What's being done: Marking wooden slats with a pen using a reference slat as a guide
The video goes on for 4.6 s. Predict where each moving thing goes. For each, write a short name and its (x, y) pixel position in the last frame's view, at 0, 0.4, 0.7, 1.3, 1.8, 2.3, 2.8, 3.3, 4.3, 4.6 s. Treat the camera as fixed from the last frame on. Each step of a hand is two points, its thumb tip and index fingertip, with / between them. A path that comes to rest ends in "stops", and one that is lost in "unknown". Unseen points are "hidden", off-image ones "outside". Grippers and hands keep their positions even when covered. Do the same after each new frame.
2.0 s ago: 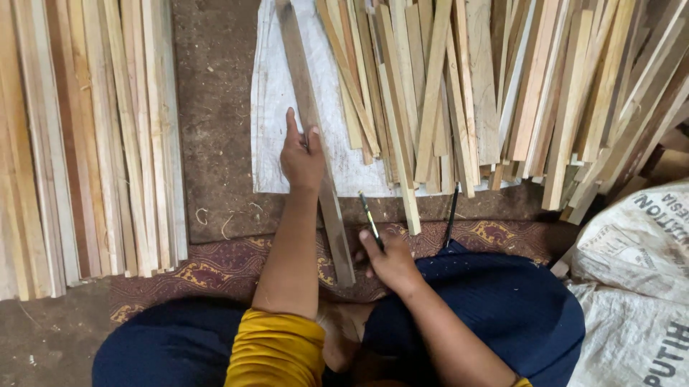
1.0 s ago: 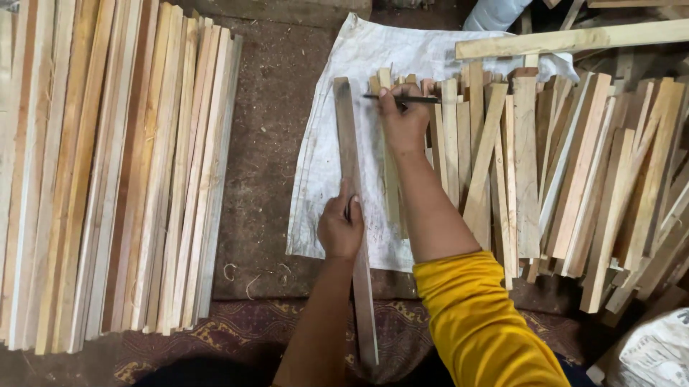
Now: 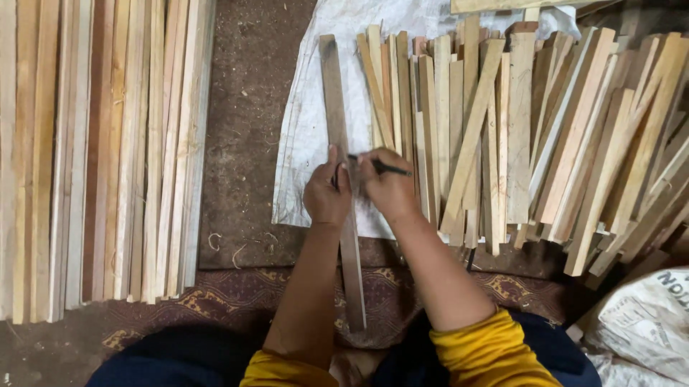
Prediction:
black pen: (381, 166) (392, 258) (400, 335) (377, 314) (379, 306) (379, 305) (379, 305) (380, 304) stops
left hand: (345, 168)/(336, 146) (344, 166)/(334, 145) (342, 167)/(334, 148) (338, 177)/(325, 157) (336, 176)/(323, 159) (339, 172)/(328, 156) stops
right hand: (364, 161)/(360, 162) (370, 251)/(370, 251) (379, 321)/(375, 321) (366, 320)/(371, 311) (367, 315)/(369, 314) (368, 312)/(371, 309) (367, 312)/(366, 309) (366, 310)/(366, 311) stops

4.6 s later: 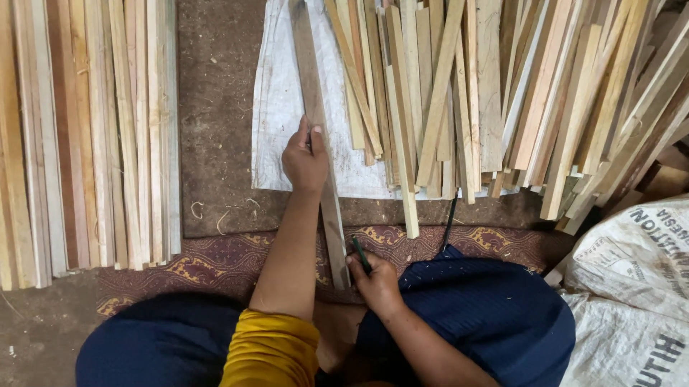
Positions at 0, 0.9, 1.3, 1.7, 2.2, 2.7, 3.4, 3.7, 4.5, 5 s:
black pen: (361, 256) (398, 243) (400, 258) (385, 128) (337, 15) (336, 63) (375, 259) (375, 300) (357, 261) (306, 156)
dark brown flat wooden slat: (319, 143) (319, 142) (320, 142) (318, 150) (317, 151) (316, 149) (319, 141) (318, 143) (302, 149) (302, 149)
thin pale wooden slat: (327, 146) (328, 146) (328, 145) (326, 152) (324, 150) (323, 149) (327, 143) (326, 146) (320, 153) (286, 185)
left hand: (318, 131)/(306, 118) (324, 130)/(306, 118) (324, 132)/(306, 119) (321, 133)/(303, 114) (321, 135)/(311, 116) (317, 133)/(313, 116) (319, 129)/(316, 113) (315, 129)/(314, 113) (332, 221)/(326, 206) (287, 250)/(282, 233)
right hand: (348, 263)/(347, 265) (391, 231)/(376, 230) (363, 254)/(365, 247) (361, 116)/(360, 107) (314, 7)/(314, 7) (315, 60)/(317, 62) (348, 247)/(347, 246) (357, 297)/(356, 297) (344, 286)/(352, 283) (290, 177)/(291, 177)

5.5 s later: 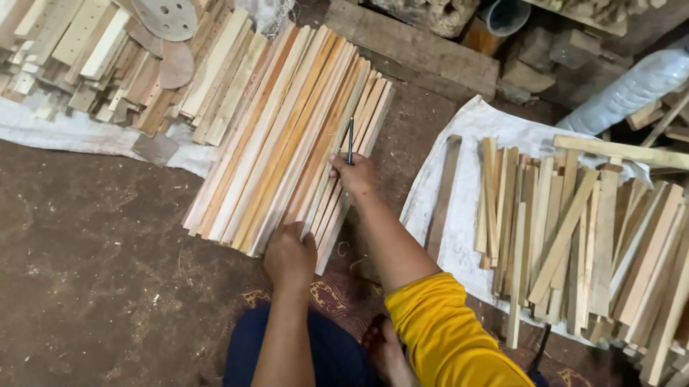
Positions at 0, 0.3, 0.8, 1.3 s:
black pen: (351, 141) (343, 133) (335, 140) (424, 249)
thin pale wooden slat: (332, 154) (328, 143) (331, 136) (331, 169)
left hand: (309, 236)/(304, 230) (298, 222)/(298, 219) (297, 213)/(301, 215) (334, 230)/(330, 224)
right hand: (331, 156)/(335, 160) (330, 148)/(338, 146) (327, 156)/(337, 142) (409, 272)/(435, 250)

